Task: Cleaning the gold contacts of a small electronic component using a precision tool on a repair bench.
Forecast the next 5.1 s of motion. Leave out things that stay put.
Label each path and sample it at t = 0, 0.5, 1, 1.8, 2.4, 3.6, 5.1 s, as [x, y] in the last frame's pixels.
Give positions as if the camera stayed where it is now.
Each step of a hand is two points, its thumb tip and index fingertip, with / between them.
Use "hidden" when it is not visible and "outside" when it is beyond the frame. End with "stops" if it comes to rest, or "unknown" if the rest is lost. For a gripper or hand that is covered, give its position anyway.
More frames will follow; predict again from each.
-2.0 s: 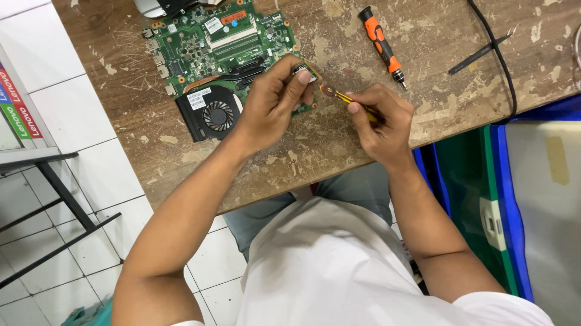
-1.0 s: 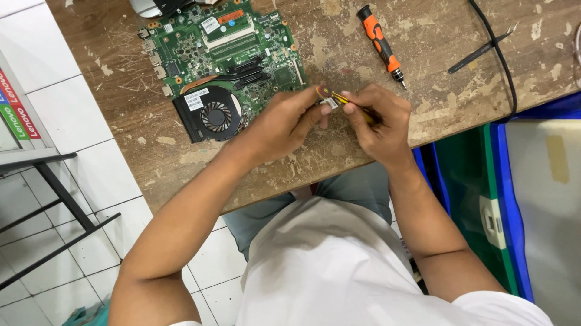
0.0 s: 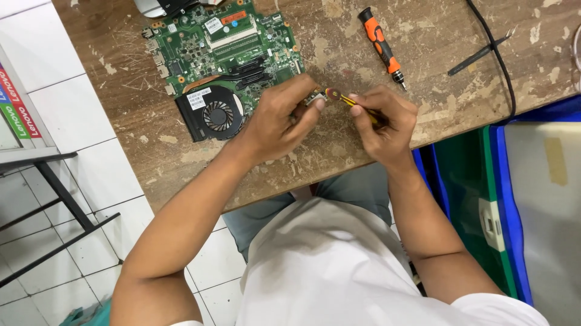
small wireless card with white label: [315, 97] [326, 93] [318, 85] [317, 89] [320, 86] [319, 93] [317, 78]
yellow-handled cleaning tool with round tip: [356, 106] [363, 99] [364, 96] [362, 93] stops
left hand: [318, 103]/[320, 108] [328, 99]/[337, 99] [320, 93]/[329, 91] [320, 90]/[331, 92] [322, 91]/[336, 75] [322, 100]/[328, 102] [323, 88]/[326, 59]
right hand: [352, 103]/[350, 98] [364, 100]/[359, 94] [366, 97]/[362, 91] [359, 90]/[357, 85] [356, 92]/[356, 85] [354, 91]/[352, 90] [359, 94]/[361, 92]

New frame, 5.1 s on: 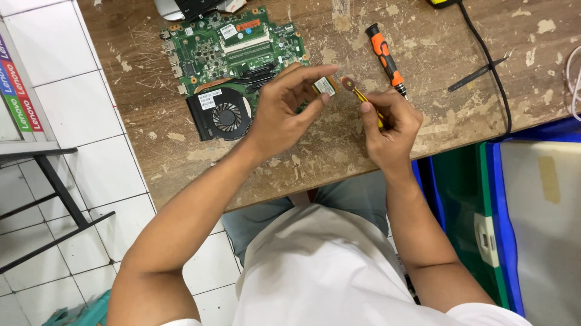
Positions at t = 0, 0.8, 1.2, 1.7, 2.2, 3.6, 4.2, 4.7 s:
small wireless card with white label: [325, 87] [320, 83] [319, 89] [320, 84] [292, 143] [277, 142] [282, 135] [282, 137]
yellow-handled cleaning tool with round tip: [366, 103] [347, 111] [352, 104] [350, 114] [343, 124] [324, 128] [314, 147] [320, 132]
left hand: [329, 96]/[335, 69] [314, 85]/[323, 70] [313, 86]/[324, 71] [314, 81]/[322, 66] [289, 145]/[291, 131] [281, 142]/[276, 128] [285, 146]/[277, 122] [285, 144]/[278, 122]
right hand: [364, 104]/[365, 102] [344, 106]/[344, 109] [352, 103]/[350, 104] [348, 112]/[351, 113] [340, 122]/[336, 115] [322, 129]/[318, 126] [311, 146]/[298, 140] [318, 130]/[305, 119]

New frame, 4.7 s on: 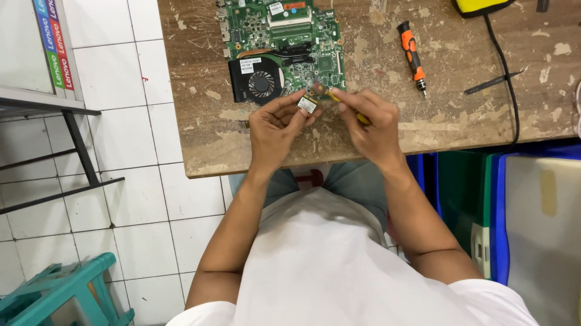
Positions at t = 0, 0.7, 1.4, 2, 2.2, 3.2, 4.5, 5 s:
yellow-handled cleaning tool with round tip: [343, 104] [331, 116] [348, 93] [346, 94] [328, 113] [339, 104] [333, 112] [337, 111]
left hand: [310, 111]/[307, 90] [307, 111]/[306, 94] [303, 109]/[302, 91] [302, 108]/[299, 86] [301, 107]/[298, 86] [297, 106]/[294, 87] [312, 113]/[300, 112] [317, 115]/[307, 113]
right hand: [341, 102]/[332, 90] [321, 112]/[312, 103] [347, 91]/[337, 84] [343, 97]/[334, 90] [325, 111]/[316, 104] [340, 110]/[337, 96] [330, 110]/[331, 110] [334, 109]/[333, 106]

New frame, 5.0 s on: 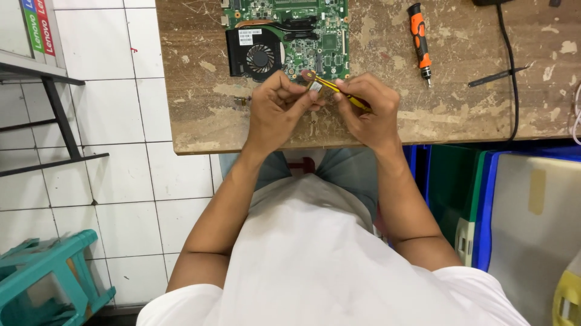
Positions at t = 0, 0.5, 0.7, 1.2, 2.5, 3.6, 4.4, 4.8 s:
small wireless card with white label: [315, 85] [304, 81] [300, 81] [299, 84] [299, 81] stops
left hand: [318, 94]/[307, 92] [305, 85]/[297, 82] [301, 83]/[295, 75] [302, 85]/[300, 67] [302, 86]/[294, 73] [299, 83]/[293, 68] stops
right hand: [336, 89]/[335, 86] [349, 83]/[347, 77] [348, 83]/[347, 77] [339, 88]/[337, 85] [336, 88]/[335, 84] [334, 90]/[334, 85] [330, 94]/[330, 87] [337, 88]/[335, 82]

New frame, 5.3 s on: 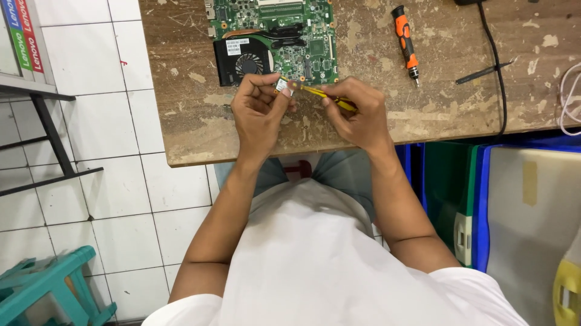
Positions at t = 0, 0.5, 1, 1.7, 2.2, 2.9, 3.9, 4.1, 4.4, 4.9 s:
right hand: [322, 99]/[322, 94] [320, 102]/[318, 95] [321, 100]/[319, 93] [326, 91]/[324, 84] [328, 90]/[324, 81] [319, 100]/[318, 94] [324, 98]/[321, 92] [328, 89]/[325, 84] [327, 89]/[326, 83] [325, 93]/[323, 87]

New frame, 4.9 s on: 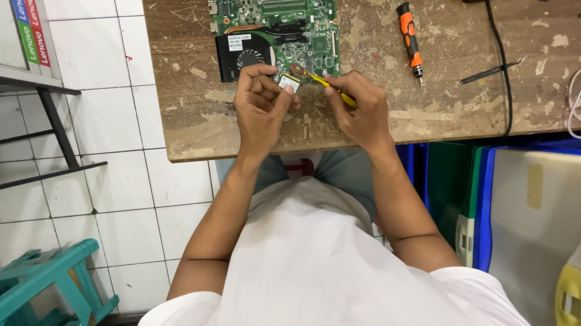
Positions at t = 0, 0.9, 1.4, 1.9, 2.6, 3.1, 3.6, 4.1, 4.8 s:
yellow-handled cleaning tool with round tip: [326, 84] [329, 84] [327, 94] [331, 87] [328, 93] [329, 96] [330, 87] [328, 89] [328, 92]

